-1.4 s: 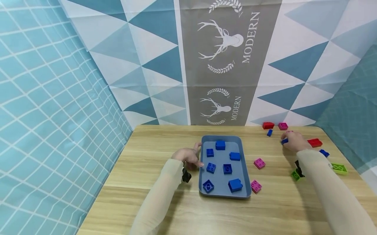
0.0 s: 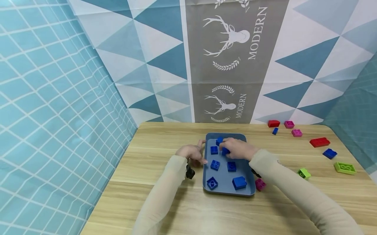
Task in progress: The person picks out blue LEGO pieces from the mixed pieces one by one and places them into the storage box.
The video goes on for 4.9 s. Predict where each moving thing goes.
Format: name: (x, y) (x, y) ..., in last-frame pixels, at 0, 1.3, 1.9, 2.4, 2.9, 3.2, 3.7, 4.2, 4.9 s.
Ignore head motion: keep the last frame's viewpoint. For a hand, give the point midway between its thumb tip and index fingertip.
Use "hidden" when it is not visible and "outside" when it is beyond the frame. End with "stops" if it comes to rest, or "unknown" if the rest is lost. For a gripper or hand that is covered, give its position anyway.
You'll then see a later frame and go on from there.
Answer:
square blue LEGO brick: (330, 153) (330, 153) (330, 153) (326, 152) (323, 151) (306, 139) (251, 136) (236, 142) (236, 143)
right hand: (221, 155) (253, 141) (311, 140) unknown

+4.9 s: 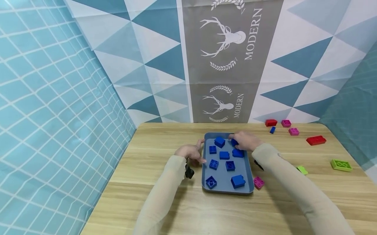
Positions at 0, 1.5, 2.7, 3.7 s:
small blue LEGO brick: (273, 130) (273, 131) (250, 140) (240, 164)
right hand: (230, 144) (271, 134) (247, 141) (236, 168)

